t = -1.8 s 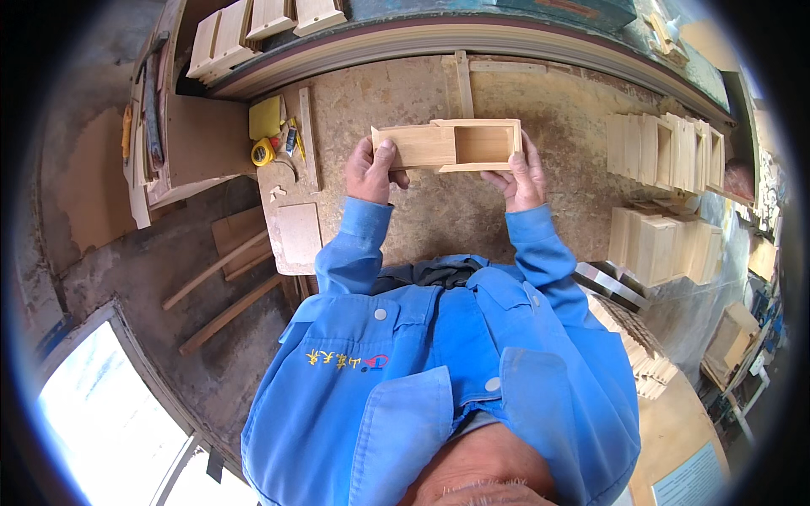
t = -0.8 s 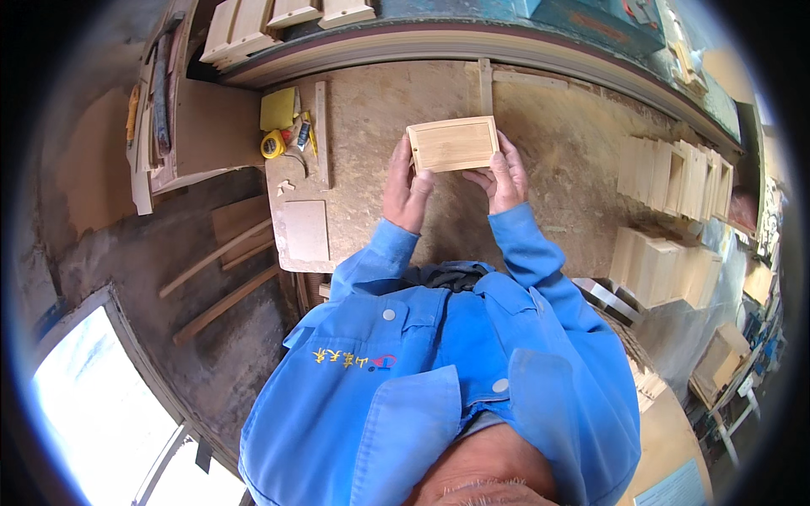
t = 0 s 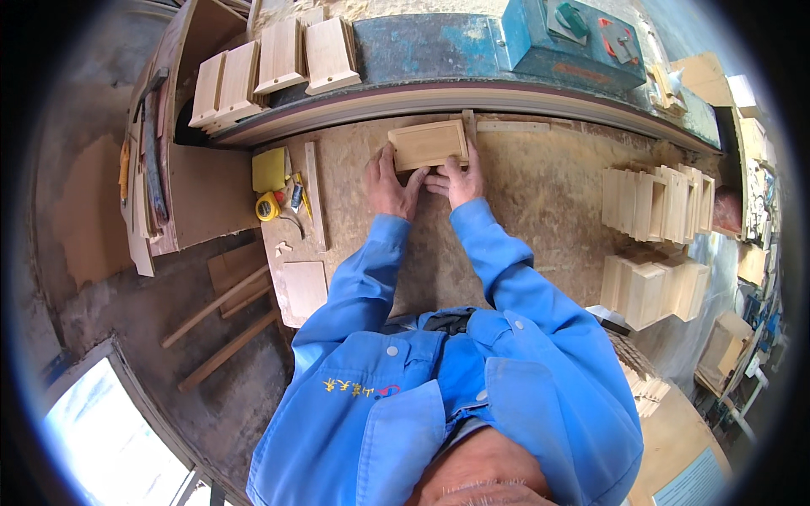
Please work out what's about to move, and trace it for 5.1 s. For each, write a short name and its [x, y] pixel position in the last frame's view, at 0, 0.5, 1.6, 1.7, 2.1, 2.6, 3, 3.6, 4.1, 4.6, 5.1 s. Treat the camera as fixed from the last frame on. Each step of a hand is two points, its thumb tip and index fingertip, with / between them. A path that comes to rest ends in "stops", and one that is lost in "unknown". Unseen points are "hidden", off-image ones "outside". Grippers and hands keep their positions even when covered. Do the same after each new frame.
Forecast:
small wooden box with sliding lid: [428, 144] [430, 129] [432, 133] [431, 132] [430, 130] [429, 157] [444, 163] [419, 132] [416, 126] [416, 129] [427, 144]
left hand: [424, 170]/[387, 144] [445, 150]/[393, 126] [447, 156]/[392, 129] [447, 156]/[391, 129] [446, 150]/[391, 125] [400, 182]/[373, 156] [416, 204]/[388, 162] [384, 138]/[392, 136] [379, 127]/[390, 129] [379, 132]/[389, 131] [390, 160]/[390, 139]
right hand: [449, 155]/[465, 140] [453, 139]/[468, 125] [458, 144]/[469, 131] [457, 143]/[470, 129] [454, 144]/[467, 131] [464, 178]/[474, 143] [479, 187]/[482, 145] [443, 133]/[437, 129] [441, 118]/[439, 126] [439, 119]/[439, 126] [462, 137]/[452, 127]

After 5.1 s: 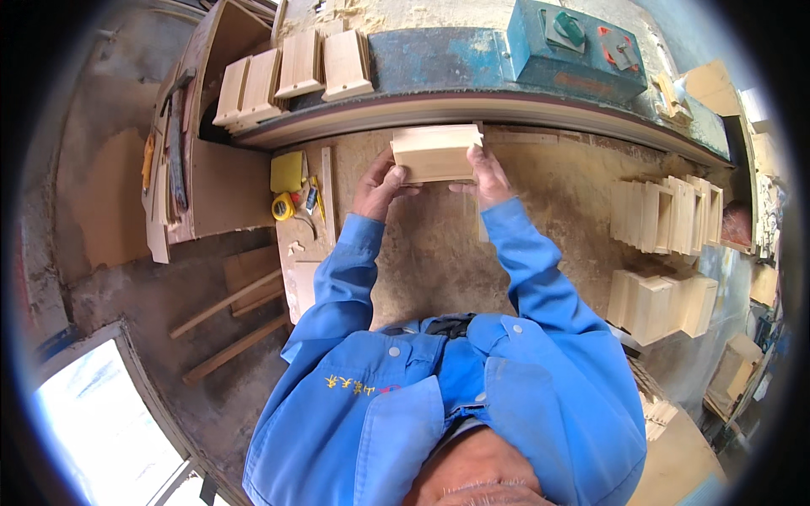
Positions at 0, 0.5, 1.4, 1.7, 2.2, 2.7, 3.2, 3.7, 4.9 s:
small wooden box with sliding lid: [437, 153] [442, 195] [427, 138] [425, 136] [424, 139] [421, 134] [442, 185] [436, 205] [448, 176]
left hand: [400, 166]/[402, 147] [401, 205]/[401, 171] [399, 140]/[407, 143] [393, 135]/[405, 140] [392, 136]/[402, 142] [393, 136]/[401, 139] [409, 208]/[390, 160] [400, 208]/[397, 171] [447, 150]/[431, 138]
right hand: [470, 146]/[463, 138] [470, 195]/[473, 165] [449, 133]/[448, 133] [443, 127]/[446, 132] [444, 129]/[447, 137] [439, 126]/[444, 130] [467, 194]/[473, 151] [459, 209]/[471, 175] [458, 207]/[469, 181]

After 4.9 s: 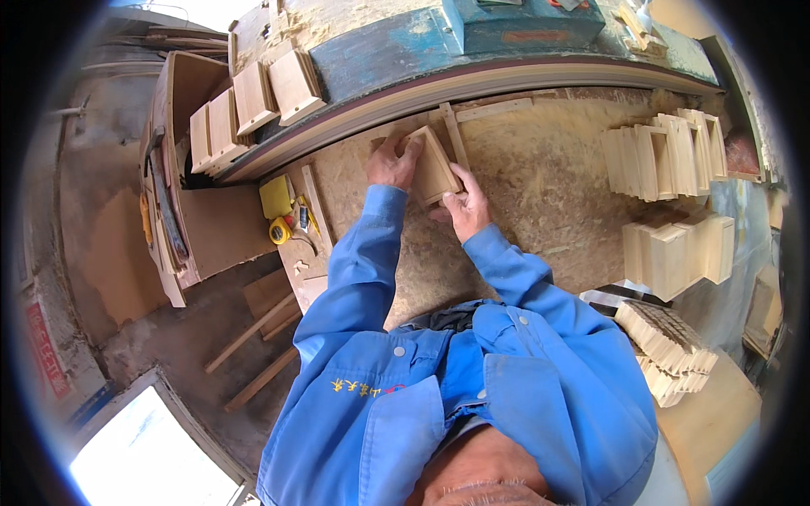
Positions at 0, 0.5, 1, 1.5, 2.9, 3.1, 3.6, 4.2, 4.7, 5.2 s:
small wooden box with sliding lid: [429, 166] [426, 145] [421, 139] [425, 134] [430, 137] [430, 137] [428, 132] [429, 178] [431, 197] [422, 177]
left hand: [420, 140]/[405, 131] [415, 143]/[397, 132] [410, 146]/[396, 140] [413, 156]/[403, 140] [425, 167]/[411, 145] [425, 168]/[411, 146] [421, 160]/[409, 141] [412, 192]/[391, 165] [403, 198]/[385, 171] [416, 209]/[407, 191]
right hand: [446, 195]/[451, 166] [443, 178]/[450, 152] [439, 173]/[447, 147] [467, 135]/[469, 124] [468, 126]/[469, 125] [469, 126]/[469, 126] [459, 119]/[460, 117] [438, 155]/[434, 145] [434, 165]/[426, 165] [448, 179]/[427, 145]

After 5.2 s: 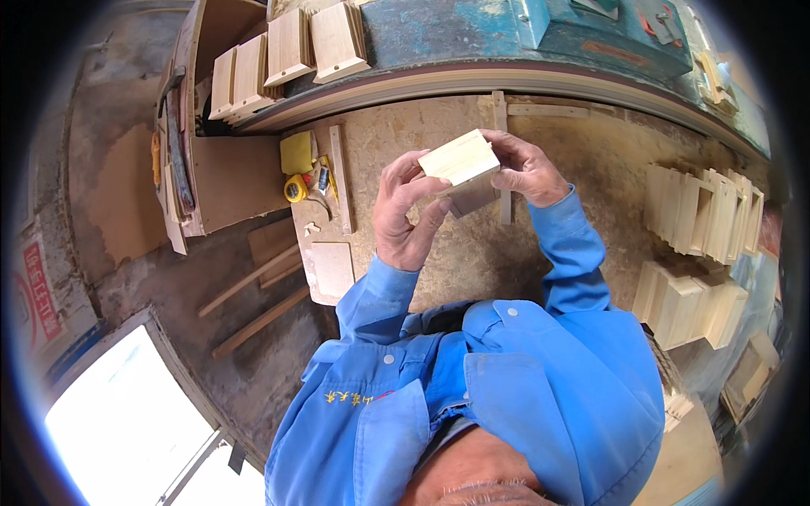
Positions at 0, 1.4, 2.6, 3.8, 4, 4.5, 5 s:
small wooden box with sliding lid: [462, 170] [480, 116] [461, 181] [459, 157] [457, 152] [455, 129] [455, 102]
left hand: [449, 204]/[445, 183] [459, 96]/[470, 105] [446, 219]/[438, 153] [425, 160]/[413, 129] [419, 155]/[414, 136] [422, 144]/[414, 134] [423, 118]/[414, 108]
right hand: [489, 177]/[473, 133] [501, 87]/[489, 86] [538, 176]/[491, 141] [504, 155]/[497, 144] [507, 136]/[485, 143] [488, 123]/[490, 114] [477, 105]/[494, 101]

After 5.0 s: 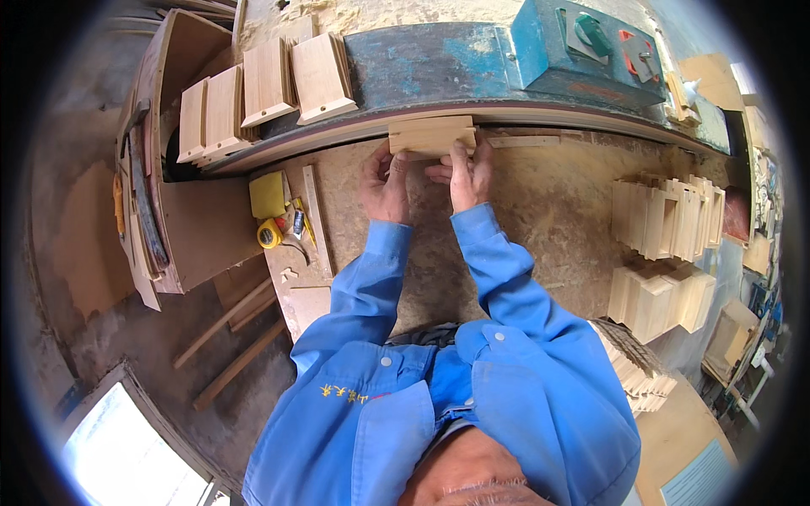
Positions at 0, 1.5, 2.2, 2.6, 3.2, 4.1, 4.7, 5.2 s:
small wooden box with sliding lid: [432, 138] [422, 185] [435, 191] [428, 174] [433, 145] [435, 144] [433, 150] [441, 194]
left hand: [401, 155]/[389, 145] [389, 183]/[380, 177] [377, 169]/[385, 164] [409, 206]/[388, 181] [423, 161]/[398, 145] [425, 159]/[396, 144] [424, 170]/[395, 150] [421, 201]/[398, 166]
right hand: [456, 142]/[468, 133] [464, 219]/[464, 202] [459, 179]/[463, 158] [458, 182]/[467, 162] [462, 153]/[470, 136] [467, 151]/[473, 136] [473, 155]/[471, 141] [503, 194]/[483, 189]

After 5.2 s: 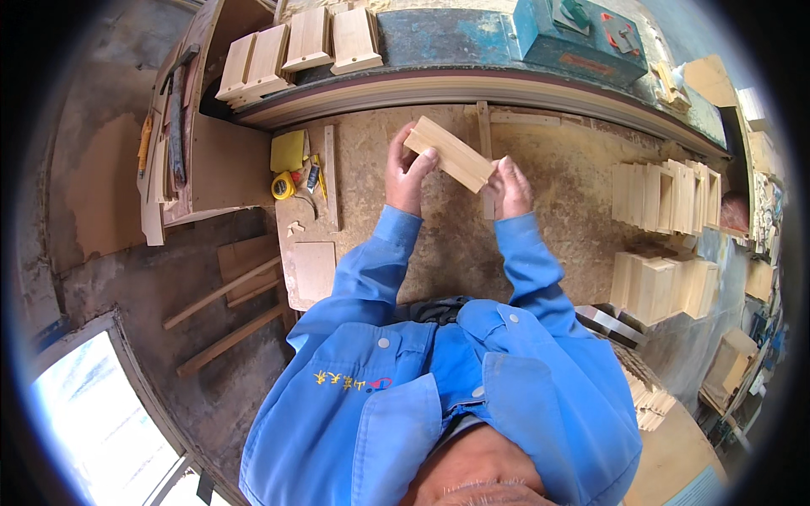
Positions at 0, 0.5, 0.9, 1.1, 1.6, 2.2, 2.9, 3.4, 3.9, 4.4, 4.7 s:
small wooden box with sliding lid: [449, 154] [467, 172] [456, 134] [468, 123] [476, 106] [471, 107] [442, 105] [452, 142] [459, 159] [441, 156] [429, 155]
left hand: [430, 153]/[413, 127] [440, 140]/[440, 125] [443, 143]/[434, 130] [450, 121]/[447, 121] [452, 98]/[458, 108] [445, 99]/[452, 109] [416, 101]/[425, 105] [428, 150]/[417, 117] [421, 169]/[420, 131] [399, 156]/[402, 148] [439, 186]/[407, 155]
right hand: [506, 157]/[489, 157] [487, 146]/[467, 134] [493, 131]/[489, 132] [498, 121]/[489, 128] [505, 98]/[493, 106] [500, 99]/[489, 107] [469, 97]/[465, 116] [492, 136]/[479, 120] [483, 162]/[492, 128] [502, 133]/[487, 126] [454, 188]/[460, 168]

